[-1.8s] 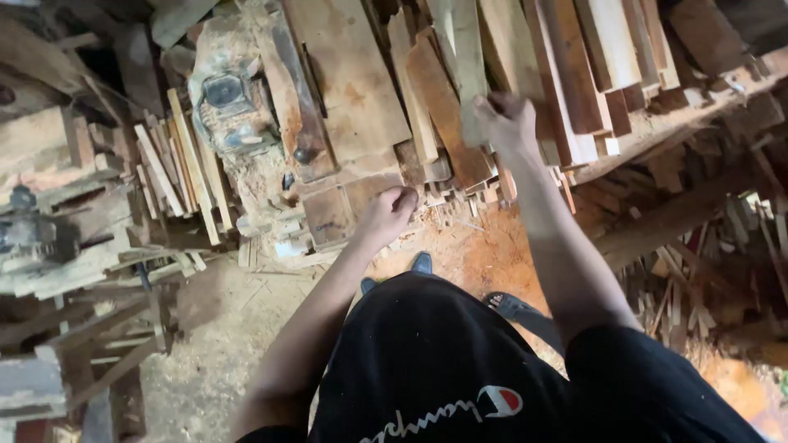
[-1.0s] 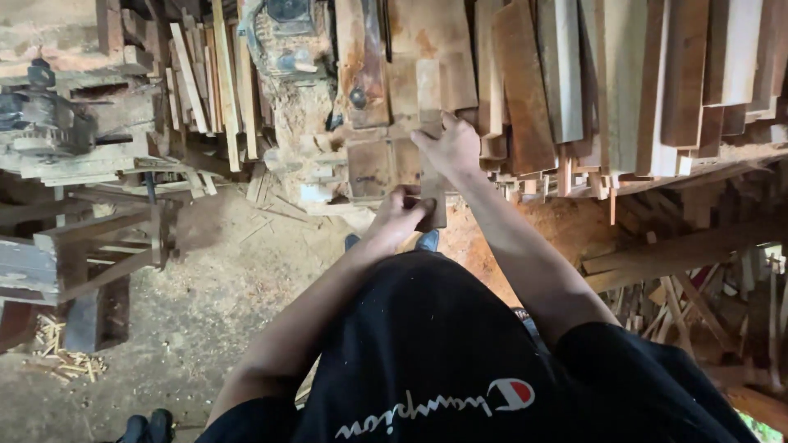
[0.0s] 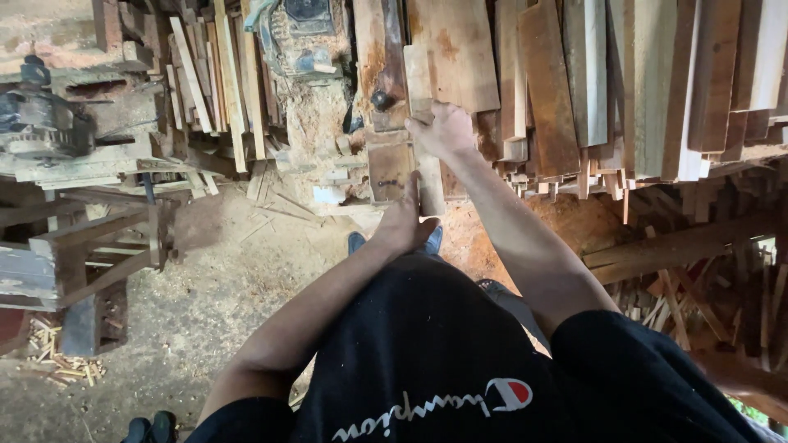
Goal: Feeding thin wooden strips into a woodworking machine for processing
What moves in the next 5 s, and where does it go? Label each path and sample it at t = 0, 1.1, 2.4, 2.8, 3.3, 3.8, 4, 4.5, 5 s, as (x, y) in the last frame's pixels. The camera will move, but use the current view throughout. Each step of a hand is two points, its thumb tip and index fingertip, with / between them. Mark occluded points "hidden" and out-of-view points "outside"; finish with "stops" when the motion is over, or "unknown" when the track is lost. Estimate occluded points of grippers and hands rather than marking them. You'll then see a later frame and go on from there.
pale wooden strip: (424, 130) (420, 105) (415, 65) (413, 47) (410, 35) (415, 93) (422, 138) (460, 79) (423, 141)
left hand: (432, 221)/(413, 176) (422, 191)/(418, 143) (426, 156)/(415, 111) (420, 144)/(410, 101) (419, 129)/(408, 87) (441, 178)/(428, 159) (429, 196)/(409, 190) (420, 138)/(404, 117) (440, 209)/(421, 195)
right hand: (404, 128)/(427, 127) (407, 104)/(423, 113) (421, 90)/(420, 94) (420, 80)/(420, 81) (417, 69)/(417, 65) (424, 118)/(424, 116) (435, 160)/(432, 155) (456, 102)/(454, 109) (416, 126)/(422, 123)

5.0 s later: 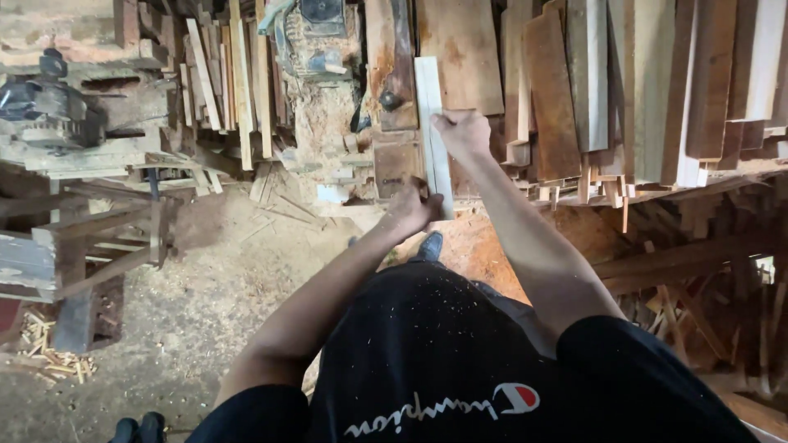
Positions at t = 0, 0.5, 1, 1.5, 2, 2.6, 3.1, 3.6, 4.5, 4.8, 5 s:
pale wooden strip: (433, 135) (430, 126) (429, 118) (430, 114) (430, 103) (426, 88) (427, 76) (425, 65) (423, 47) (432, 128) (439, 142)
left hand: (448, 201)/(429, 188) (436, 215)/(424, 158) (431, 202)/(423, 150) (434, 195)/(425, 144) (435, 180)/(428, 131) (442, 166)/(428, 125) (440, 158)/(427, 114) (438, 149)/(427, 107) (430, 123)/(420, 79) (448, 189)/(441, 175) (457, 195)/(450, 177)
right hand: (427, 121)/(432, 119) (424, 112)/(429, 106) (425, 101)/(432, 96) (427, 100)/(433, 95) (427, 97)/(433, 95) (421, 109)/(427, 103) (421, 105)/(428, 104) (420, 93)/(427, 90) (422, 74)/(428, 78) (429, 168)/(437, 169) (433, 166)/(448, 160)

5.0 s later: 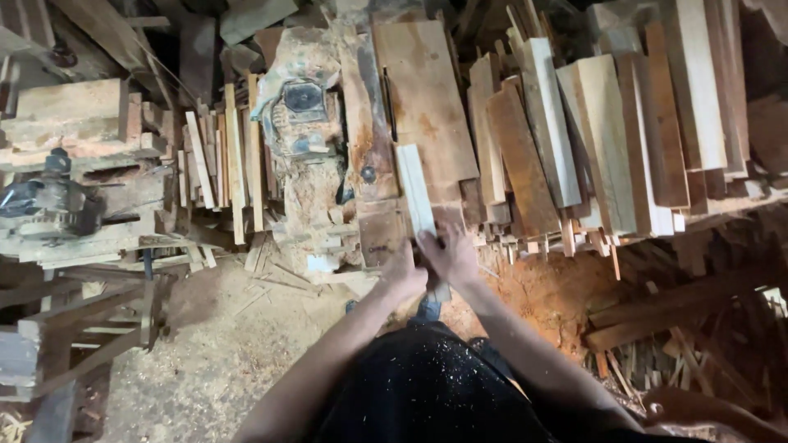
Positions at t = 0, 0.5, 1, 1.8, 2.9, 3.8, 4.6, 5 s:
pale wooden strip: (419, 214) (475, 182) (413, 212) (403, 196) (399, 175) (397, 157) (393, 130) (400, 184)
left hand: (440, 265)/(433, 247) (459, 217)/(452, 223) (420, 254)/(413, 253) (427, 272)/(405, 226) (410, 254)/(405, 220) (404, 223)/(401, 198) (401, 193)/(400, 173) (421, 243)/(408, 222)
right hand: (415, 237)/(430, 229) (474, 191)/(484, 180) (398, 203)/(413, 204) (391, 187)/(409, 198) (401, 185)/(403, 182) (403, 180)/(403, 178) (401, 152)/(402, 149) (412, 216)/(414, 222)

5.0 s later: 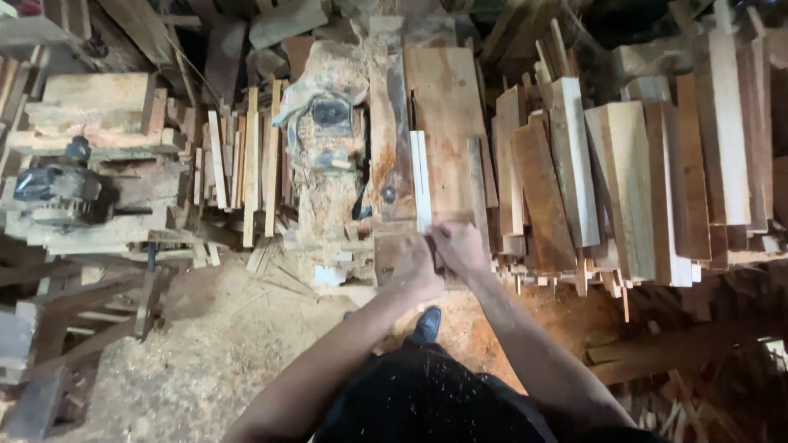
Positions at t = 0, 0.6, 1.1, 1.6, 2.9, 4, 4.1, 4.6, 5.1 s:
pale wooden strip: (422, 199) (465, 155) (425, 224) (425, 223) (420, 187) (419, 150) (419, 147) (430, 227) (474, 212)
thin grey-brown cut strip: (478, 199) (478, 199) (478, 199) (478, 199) (478, 199) (478, 199) (478, 199) (478, 199) (490, 210)
left hand: (439, 262)/(428, 238) (438, 227)/(418, 198) (446, 292)/(425, 260) (433, 306)/(418, 244) (447, 262)/(428, 210) (421, 211)/(419, 181) (420, 207)/(416, 190) (452, 298)/(426, 273) (471, 258)/(458, 243)
right hand: (430, 231)/(431, 238) (446, 166)/(462, 186) (420, 209)/(423, 208) (423, 197)/(424, 199) (423, 214)/(425, 212) (425, 170)/(423, 169) (425, 166)/(423, 165) (428, 266)/(430, 265) (477, 233)/(482, 228)

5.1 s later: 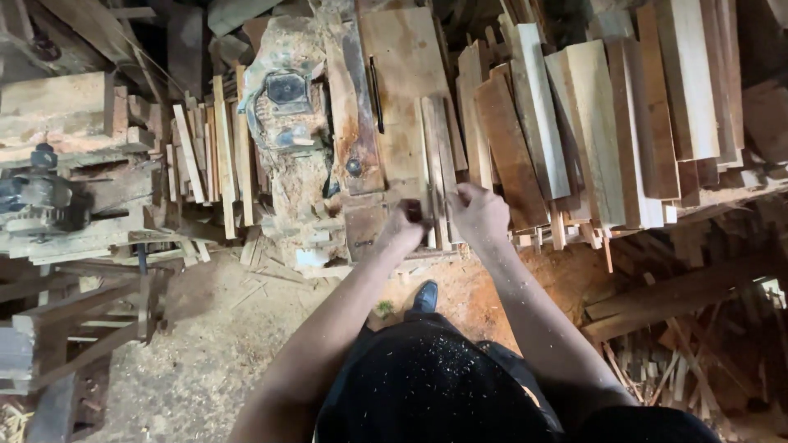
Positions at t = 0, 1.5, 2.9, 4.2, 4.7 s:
pale wooden strip: (432, 174) (198, 169) stops
thin grey-brown cut strip: (448, 170) (220, 163) hidden hidden hidden
reddish-tan wooden board: (475, 117) (475, 117) (475, 117) (457, 138) (426, 184)
left hand: (443, 223)/(430, 210) (220, 216)/(214, 206) (335, 176)/(340, 165) (460, 213)/(449, 198) (445, 239)/(419, 224)
right hand: (446, 198)/(452, 193) (210, 215)/(225, 210) (351, 191)/(337, 158) (503, 156)/(527, 127) (429, 180)/(433, 175)

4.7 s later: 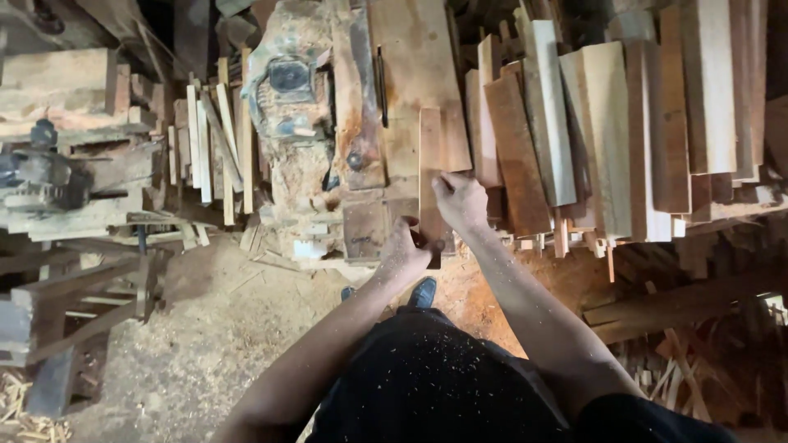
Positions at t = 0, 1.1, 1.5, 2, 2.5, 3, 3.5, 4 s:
reddish-tan wooden board: (431, 185) (399, 186) (397, 179) (400, 168) (398, 158) (396, 147) (395, 133) (394, 121)
left hand: (446, 243)/(420, 225) (417, 268)/(398, 223) (404, 263)/(396, 228) (397, 248)/(392, 216) (396, 239)/(389, 199) (395, 227)/(395, 183) (395, 212)/(394, 169) (390, 197)/(393, 158)
right hand: (434, 180)/(438, 175) (397, 182)/(400, 177) (397, 177)/(400, 172) (400, 165)/(402, 159) (401, 153)/(403, 148) (397, 142)/(401, 140) (398, 162)/(401, 159) (402, 146)/(403, 143)

